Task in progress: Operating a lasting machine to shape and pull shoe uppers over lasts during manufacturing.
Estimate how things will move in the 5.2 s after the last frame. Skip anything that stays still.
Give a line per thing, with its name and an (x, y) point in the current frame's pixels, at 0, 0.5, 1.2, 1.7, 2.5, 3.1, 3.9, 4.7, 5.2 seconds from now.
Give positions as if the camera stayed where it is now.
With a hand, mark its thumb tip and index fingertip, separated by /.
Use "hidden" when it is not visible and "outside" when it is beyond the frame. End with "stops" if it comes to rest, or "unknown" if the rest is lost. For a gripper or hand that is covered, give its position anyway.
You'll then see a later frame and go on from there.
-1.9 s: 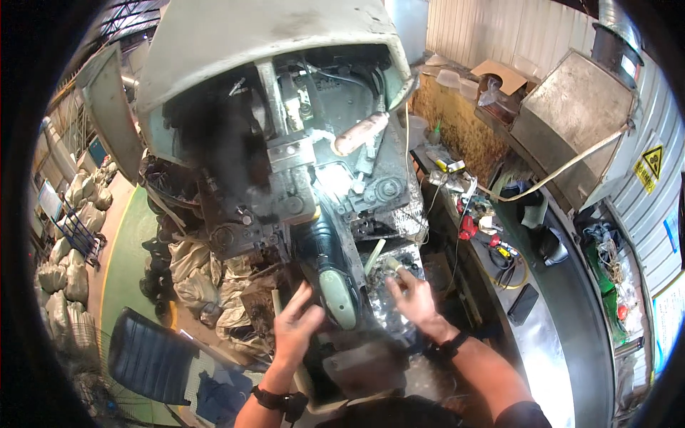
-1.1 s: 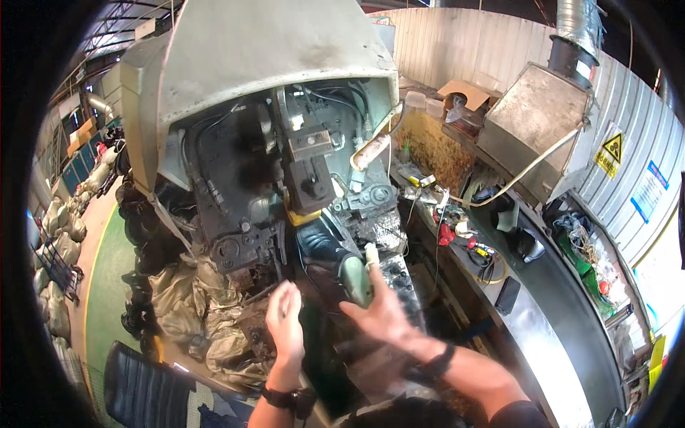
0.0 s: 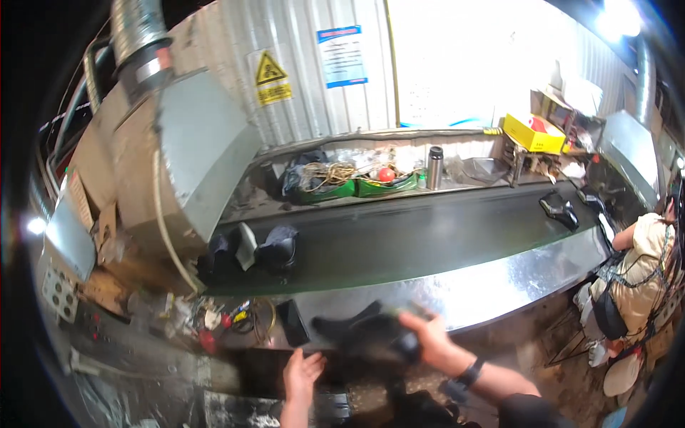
black leather shoe on a green last: (366, 334) (508, 220) (508, 220) (508, 220) (508, 220) (508, 220) (508, 220) (508, 220) hidden
black leather shoe upper: (278, 249) (278, 249) (289, 242) (389, 279) (403, 283) (394, 312) (378, 330) (322, 357) outside
green shoe last with white insole: (246, 246) (246, 246) (246, 246) (246, 246) (340, 279) (355, 287) (404, 363) (369, 398) outside
left hand: (297, 352)/(307, 351) (297, 386)/(296, 384) (298, 265)/(295, 250) (275, 256)/(256, 250) (357, 323)/(366, 310) (345, 288)/(356, 292) (363, 304)/(350, 307) (286, 329)/(277, 331) outside
right hand: (402, 316)/(407, 301) (395, 293)/(398, 285) (398, 315)/(407, 298) (412, 310)/(407, 309) (432, 312)/(435, 300) (431, 336)/(431, 319) (403, 381)/(411, 343) (342, 355)/(341, 332) outside

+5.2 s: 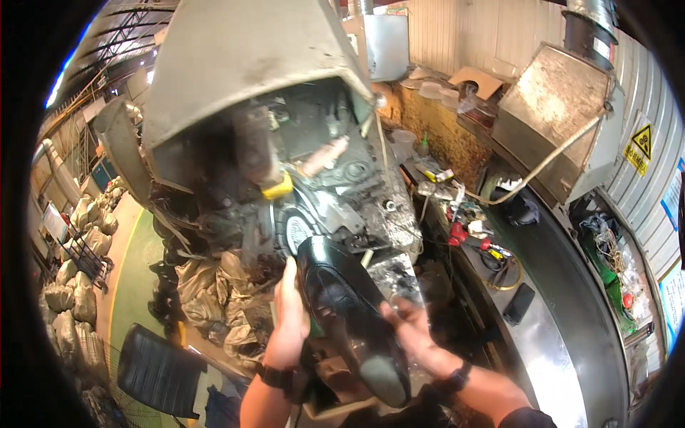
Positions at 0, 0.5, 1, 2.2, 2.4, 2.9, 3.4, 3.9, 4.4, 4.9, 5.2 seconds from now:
black leather shoe upper: (340, 300) (304, 258) (312, 265) (315, 262) (315, 262) (307, 263) stops
green shoe last with white insole: (381, 377) (322, 303) (332, 316) (334, 316) (334, 316) (310, 293) (305, 295) stops
left hand: (291, 260)/(316, 261) (279, 271)/(297, 277) (291, 277)/(305, 273) (268, 332)/(265, 331) (250, 323)/(238, 320) (329, 295)/(293, 269) (331, 306)/(284, 275) stops
right hand: (383, 304)/(380, 305) (332, 269)/(327, 267) (333, 267)/(330, 266) (402, 288)/(420, 274) (409, 286)/(426, 272) (378, 287)/(377, 264) (365, 304)/(365, 296) (363, 304)/(364, 298) (365, 301)/(365, 296) (366, 301)/(366, 295) (371, 299)/(370, 295)

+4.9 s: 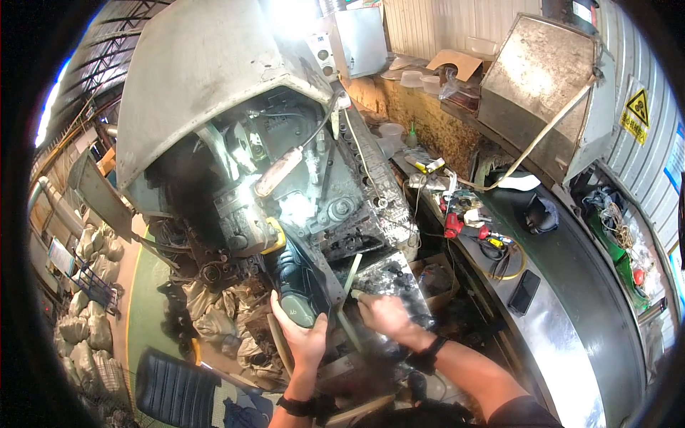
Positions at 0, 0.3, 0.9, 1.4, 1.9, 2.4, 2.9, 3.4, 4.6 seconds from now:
black leather shoe upper: (291, 276) (292, 275) (288, 281) (284, 294) (453, 367) (595, 370) hidden hidden hidden
green shoe last with white insole: (298, 309) (300, 309) (311, 310) (344, 281) (439, 368) (550, 359) hidden hidden hidden
black leather shoe upper: (541, 215) (541, 215) (541, 215) (541, 215) (541, 215) (541, 215) (541, 215) (541, 215) (562, 348)
green shoe last with white insole: (518, 182) (518, 182) (518, 182) (518, 182) (518, 182) (518, 182) (518, 182) (518, 182) (541, 224)
left hand: (323, 317)/(275, 291) (322, 317)/(276, 291) (271, 301)/(268, 291) (261, 297)/(268, 289) (373, 322)/(419, 302) (527, 335)/(524, 329) (496, 326)/(488, 331) (550, 267)/(556, 249) (527, 238)/(532, 215)
right hand: (361, 306)/(361, 299) (366, 303)/(365, 299) (297, 334)/(324, 285) (328, 316)/(351, 270) (506, 358)/(482, 357) (593, 382)/(597, 373) (569, 361)/(574, 354) (547, 379)/(555, 369) (596, 361)/(593, 354)

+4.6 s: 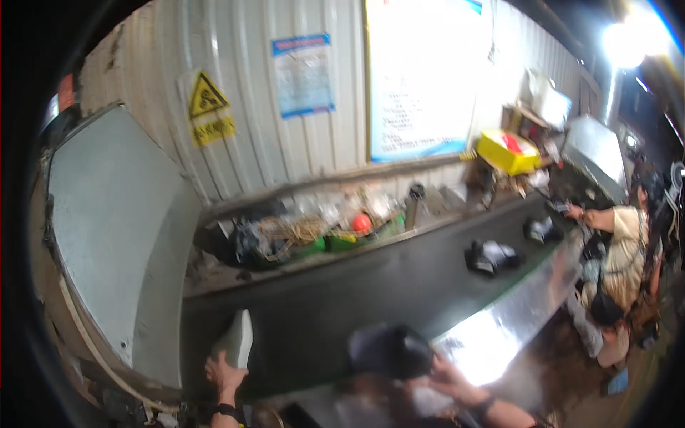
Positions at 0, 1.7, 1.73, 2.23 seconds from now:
black leather shoe upper: (391, 352) (376, 402) (375, 404) (374, 414)
green shoe last with white insole: (234, 345) (426, 416) (425, 417) (431, 420)
left hand: (245, 374)/(222, 353) (334, 374)/(332, 380) (337, 378)/(338, 384) (335, 391)/(331, 400)
right hand: (434, 360)/(420, 345) outside/(427, 391) outside/(429, 392) outside/(429, 404)

